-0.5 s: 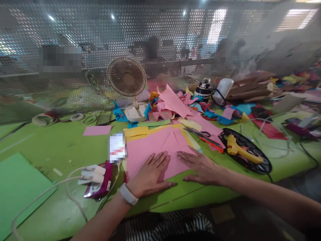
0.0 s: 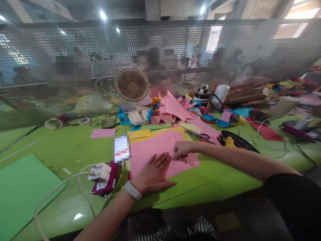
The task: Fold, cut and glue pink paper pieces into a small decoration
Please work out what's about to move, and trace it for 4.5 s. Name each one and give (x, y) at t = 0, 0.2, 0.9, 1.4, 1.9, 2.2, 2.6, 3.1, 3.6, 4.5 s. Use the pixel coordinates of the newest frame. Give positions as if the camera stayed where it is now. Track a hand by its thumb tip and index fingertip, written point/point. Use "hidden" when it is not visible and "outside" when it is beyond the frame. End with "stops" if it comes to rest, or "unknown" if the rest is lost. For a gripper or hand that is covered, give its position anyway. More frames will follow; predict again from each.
red-orange utility knife: (196, 137) (196, 137) (196, 137) (196, 137) (196, 137) (196, 137) (205, 134) (201, 137) (188, 140) (192, 138)
left hand: (174, 186)/(172, 157) (174, 185)/(173, 157) (173, 171)/(171, 156) (177, 159)/(167, 167) (156, 164)/(145, 175) (167, 157)/(164, 160) (180, 166)/(174, 147) (176, 170)/(172, 151) (175, 170)/(171, 150) unknown
right hand: (172, 160)/(178, 161) (173, 161)/(179, 160) (176, 159)/(182, 158) (175, 159)/(183, 158) (175, 159)/(184, 159) (176, 150)/(182, 152) (203, 137)/(205, 136) (205, 141)/(204, 138) (193, 144)/(190, 142) (196, 143)/(191, 140)

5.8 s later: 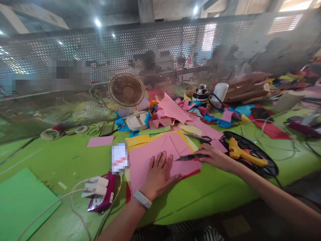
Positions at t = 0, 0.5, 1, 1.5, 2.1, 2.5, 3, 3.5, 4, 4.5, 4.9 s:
red-orange utility knife: (196, 157) (193, 157) (192, 159) (193, 161) (190, 161) (188, 162) (186, 164) (189, 159) (185, 161) (182, 163) (180, 164)
right hand: (198, 158)/(192, 154) (196, 159)/(191, 155) (196, 162)/(190, 158) (197, 162)/(190, 159) (192, 163)/(186, 159) (191, 164)/(186, 161) (188, 166)/(181, 162) (189, 161)/(183, 157) (186, 163)/(180, 159) (185, 165)/(179, 161) (183, 166)/(176, 162)

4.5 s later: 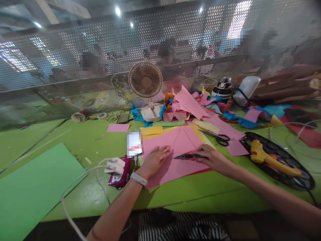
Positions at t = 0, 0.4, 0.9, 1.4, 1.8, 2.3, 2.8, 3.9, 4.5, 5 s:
red-orange utility knife: (195, 157) (193, 157) (192, 158) (194, 158) (193, 159) (193, 159) (192, 160) (196, 166) stops
left hand: (168, 157)/(174, 151) (165, 156)/(173, 149) (165, 157)/(173, 149) (168, 159)/(174, 149) (168, 160)/(174, 151) (167, 161)/(175, 151) (166, 161)/(175, 151) (165, 153)/(168, 146) (170, 157)/(173, 149) (170, 157)/(174, 151)
right hand: (198, 159)/(192, 155) (196, 160)/(189, 155) (192, 161)/(186, 155) (197, 161)/(191, 156) (196, 161)/(190, 157) (196, 162)/(189, 158) (195, 162)/(188, 158) (186, 147)/(183, 145) (196, 134)/(196, 130) (189, 133)/(189, 127)

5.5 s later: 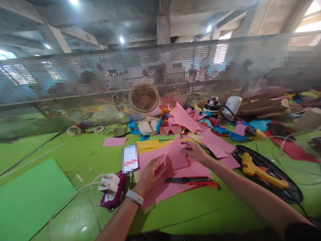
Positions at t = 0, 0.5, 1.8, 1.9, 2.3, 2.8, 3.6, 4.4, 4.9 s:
red-orange utility knife: (193, 181) (193, 181) (193, 181) (192, 181) (192, 178) (203, 154) (208, 157) stops
left hand: (165, 169)/(166, 157) (158, 163)/(161, 160) (156, 165)/(161, 160) (155, 165)/(160, 159) (154, 163)/(159, 159) (158, 166)/(164, 161) (153, 163)/(155, 155) (168, 170)/(168, 171) (167, 169)/(163, 172)
right hand: (181, 151)/(180, 145) (186, 151)/(185, 140) (192, 171)/(188, 166) (191, 186)/(188, 177) (194, 179)/(193, 178) (196, 159)/(192, 151) (189, 164)/(184, 163) (179, 170)/(180, 171) (178, 166)/(180, 168)

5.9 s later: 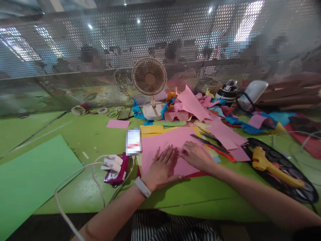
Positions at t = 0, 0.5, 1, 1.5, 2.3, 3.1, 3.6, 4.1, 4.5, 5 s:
right hand: (180, 153)/(184, 154) (181, 152)/(184, 153) (187, 147)/(193, 149) (179, 170)/(177, 154) unknown

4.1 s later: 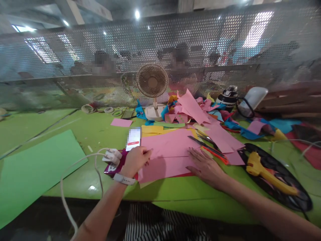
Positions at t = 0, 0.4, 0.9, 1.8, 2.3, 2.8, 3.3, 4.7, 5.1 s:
folded pink paper sheet: (169, 145) (167, 142) (167, 141) (167, 142) (167, 142) stops
left hand: (155, 152)/(151, 160) (176, 176)/(175, 154) unknown
right hand: (189, 167)/(187, 151) (183, 152)/(190, 157) (181, 155)/(189, 157) (189, 155)/(185, 156) (189, 153)/(185, 154) (183, 152)/(183, 153) (183, 149)/(185, 151) (189, 148)/(193, 150) (194, 146)/(197, 149)

